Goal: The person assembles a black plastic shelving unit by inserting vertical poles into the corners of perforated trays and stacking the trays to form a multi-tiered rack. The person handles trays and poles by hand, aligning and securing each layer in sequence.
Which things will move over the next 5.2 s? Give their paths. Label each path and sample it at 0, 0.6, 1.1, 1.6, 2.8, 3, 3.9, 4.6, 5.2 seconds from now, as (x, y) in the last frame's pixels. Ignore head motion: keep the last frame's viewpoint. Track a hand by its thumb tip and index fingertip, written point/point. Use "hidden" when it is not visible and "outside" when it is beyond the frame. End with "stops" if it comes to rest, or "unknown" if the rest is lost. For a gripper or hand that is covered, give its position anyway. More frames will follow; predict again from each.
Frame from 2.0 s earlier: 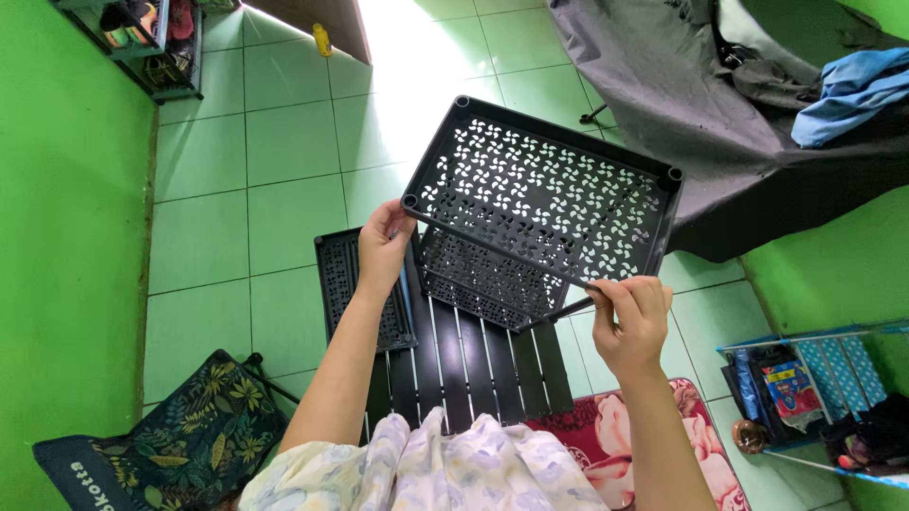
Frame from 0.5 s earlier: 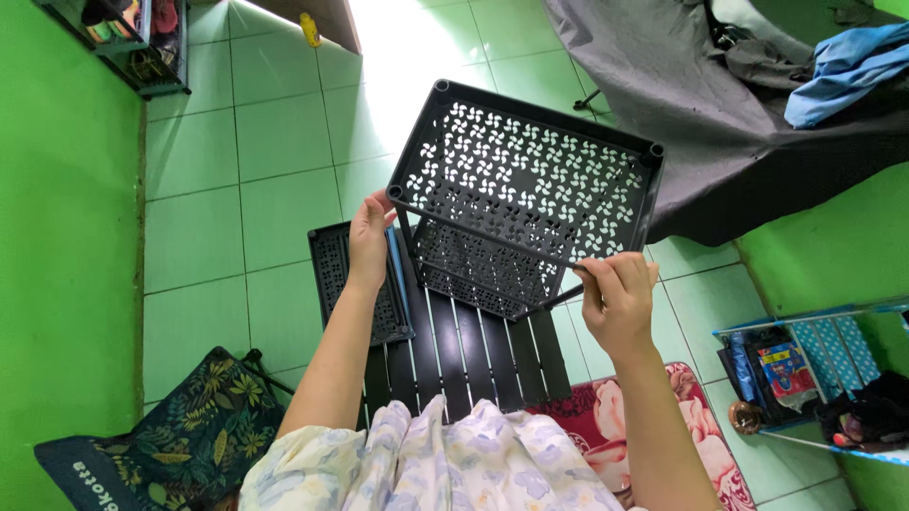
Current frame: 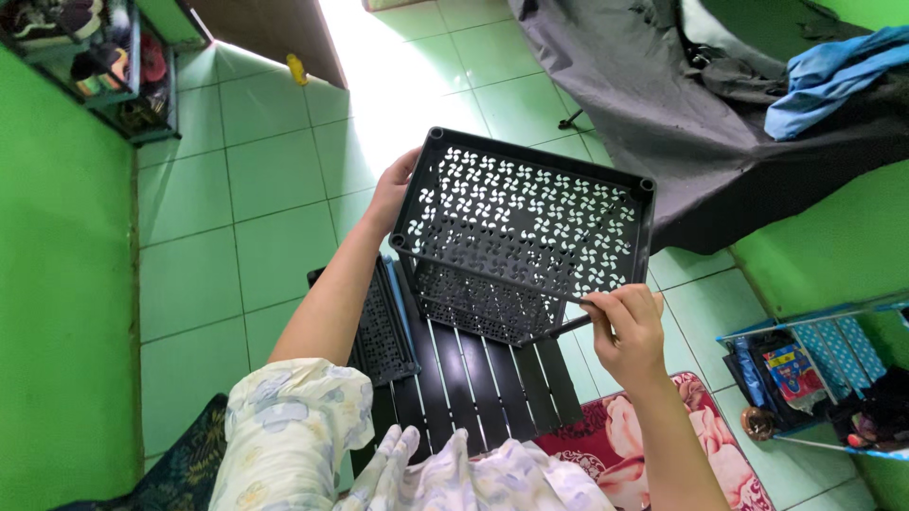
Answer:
black perforated plastic tray: (521, 219) (517, 218) (515, 218) (515, 220) (528, 199) stops
left hand: (430, 177)/(430, 149) (443, 165)/(445, 146) (439, 168)/(441, 150) (437, 166)/(436, 150) (417, 153)/(413, 132) (501, 235)/(499, 205) (531, 268)/(526, 258) (529, 269)/(521, 260) (526, 274)/(520, 262)
right hand: (587, 304)/(589, 299) (579, 306)/(570, 285) (589, 306)/(565, 281) (590, 306)/(565, 281) (581, 307)/(587, 268) (617, 313)/(655, 284) (589, 291)/(620, 271) (587, 294)/(617, 271) (619, 268)/(631, 248)

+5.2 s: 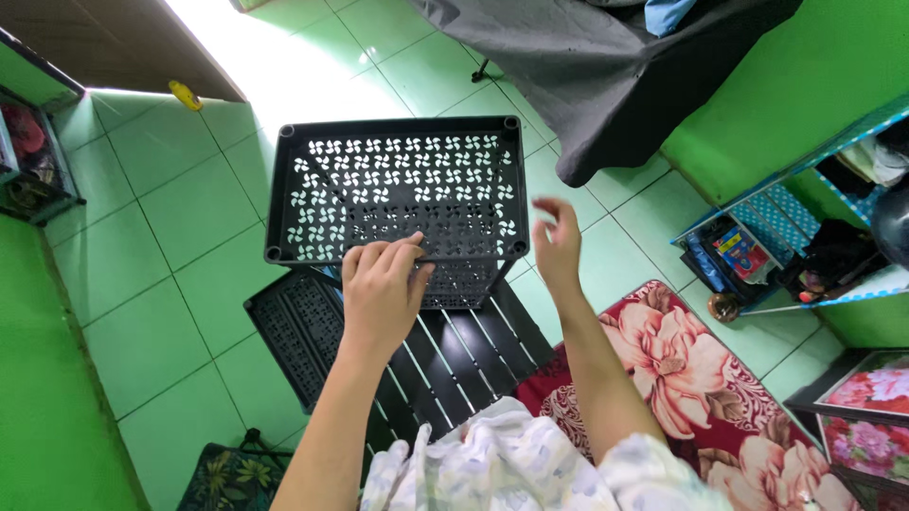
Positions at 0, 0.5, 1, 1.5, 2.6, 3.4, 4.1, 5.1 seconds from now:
black perforated plastic tray: (399, 192) (399, 202) (399, 203) (400, 204) (403, 207) (403, 209) (408, 208) (405, 199)
left hand: (428, 269)/(418, 259) (429, 274)/(421, 266) (430, 274)/(422, 261) (429, 273)/(422, 255) (430, 277)/(426, 257) (427, 280)/(427, 260) (243, 176)/(249, 164) (298, 135)/(308, 147)
right hand: (536, 223)/(542, 200) (499, 160)/(508, 139) (500, 162)/(507, 145) (501, 163)/(508, 144) (528, 150)/(512, 139) (527, 133)/(511, 132) (518, 138)/(528, 116) (425, 242)/(433, 217)

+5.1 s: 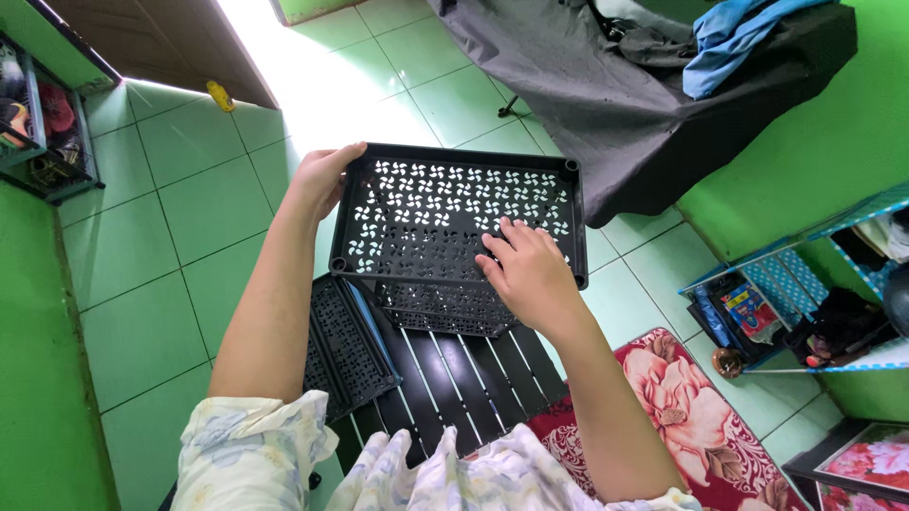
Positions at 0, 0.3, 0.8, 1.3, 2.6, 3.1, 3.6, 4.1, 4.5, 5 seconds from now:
black perforated plastic tray: (459, 217) (459, 218) (456, 217) (454, 216) (481, 214) stops
black pole: hidden hidden hidden hidden hidden hidden (319, 339) (299, 339) (410, 377) (548, 303)
left hand: (360, 145)/(365, 157) (360, 146)/(363, 158) (371, 168)/(333, 133) (404, 225)/(377, 209) (290, 341)/(274, 331) (353, 373)/(330, 369) (364, 377)/(343, 377) (332, 367)/(335, 369) (382, 432)/(388, 418) (445, 416)/(460, 385)
right hand: (480, 262)/(487, 237) (480, 262)/(488, 237) (506, 244)/(518, 206) (504, 253)/(521, 203) (524, 327)/(516, 325) (470, 436)/(462, 417) (472, 411)/(466, 389) (462, 418)/(458, 397) (481, 352)/(509, 355) (562, 270)/(575, 247)

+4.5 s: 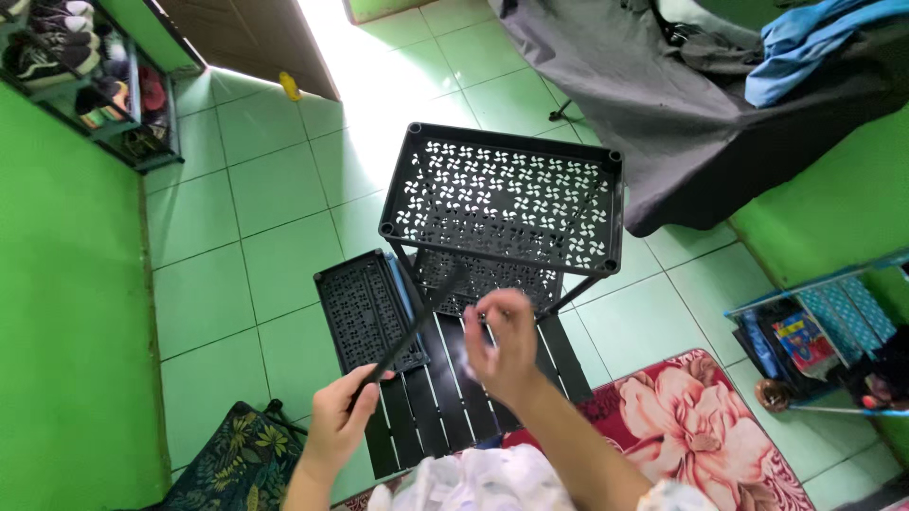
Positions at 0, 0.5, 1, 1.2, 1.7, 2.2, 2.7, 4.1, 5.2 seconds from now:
black perforated plastic tray: (503, 197) (503, 197) (488, 186) (489, 182) (493, 182) (489, 180) (494, 177) (496, 181) (532, 189)
black pole: (406, 338) (539, 276) (746, 190) (734, 192) (682, 174) (685, 161) (689, 163) (677, 160) (710, 185)
left hand: (373, 382)/(381, 373) (425, 355)/(445, 334) (483, 279)/(485, 228) (483, 276)/(488, 223) (481, 275)/(490, 221) (469, 268)/(470, 220) (400, 220)/(377, 184) (406, 220)/(389, 189) (467, 285)/(464, 240)
right hand: (469, 311)/(490, 306) (555, 245)/(568, 223) (629, 224)/(648, 214) (620, 224)/(640, 217) (608, 233)/(615, 219) (599, 233)/(604, 222) (595, 223)/(605, 221) (601, 229)/(605, 227) (648, 193)/(662, 164)

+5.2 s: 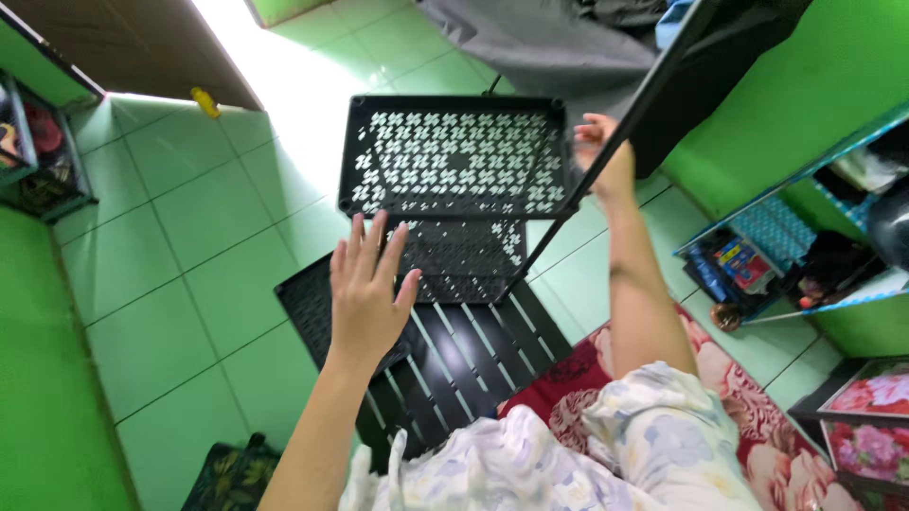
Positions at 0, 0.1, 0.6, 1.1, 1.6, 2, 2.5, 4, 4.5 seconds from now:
black perforated plastic tray: (457, 159) (457, 159) (457, 171) (461, 172) (458, 171) (459, 169) (463, 175) (460, 141) (460, 141)
black pole: hidden hidden hidden hidden hidden hidden hidden (354, 312) (262, 341)
left hand: (414, 273)/(400, 228) (440, 260)/(434, 216) (478, 237)/(466, 226) (479, 231)/(463, 213) (483, 229)/(467, 217) (327, 133)/(328, 129) (360, 106)/(367, 125) (228, 506)/(244, 500) (303, 373)/(300, 343)
right hand: (582, 145)/(589, 114) (568, 147)/(577, 108) (538, 151)/(547, 116) (546, 140)/(569, 96) (543, 151)/(551, 108) (595, 131)/(596, 93) (673, 268)/(690, 236) (366, 338)/(372, 339) (322, 382)/(317, 366)

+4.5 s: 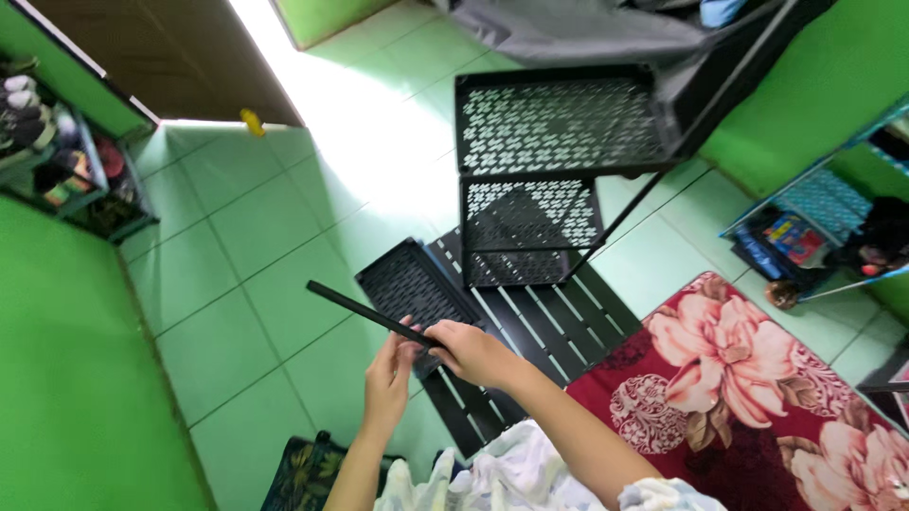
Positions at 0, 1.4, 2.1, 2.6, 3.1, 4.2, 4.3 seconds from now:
black perforated plastic tray: (562, 122) (585, 145) (587, 147) (589, 144) (591, 145) stops
black pole: (378, 317) (462, 96) (456, 100) (466, 102) (460, 106) (456, 98) (454, 97)
left hand: (409, 348)/(402, 323) (496, 150)/(480, 142) (500, 169)/(480, 153) (490, 167)/(483, 160) (483, 169)/(485, 165) (500, 179)/(480, 182) (497, 178)/(480, 181)
right hand: (433, 353)/(427, 339) (618, 203)/(616, 191) (621, 203)/(615, 192) (620, 202)/(616, 192) stops

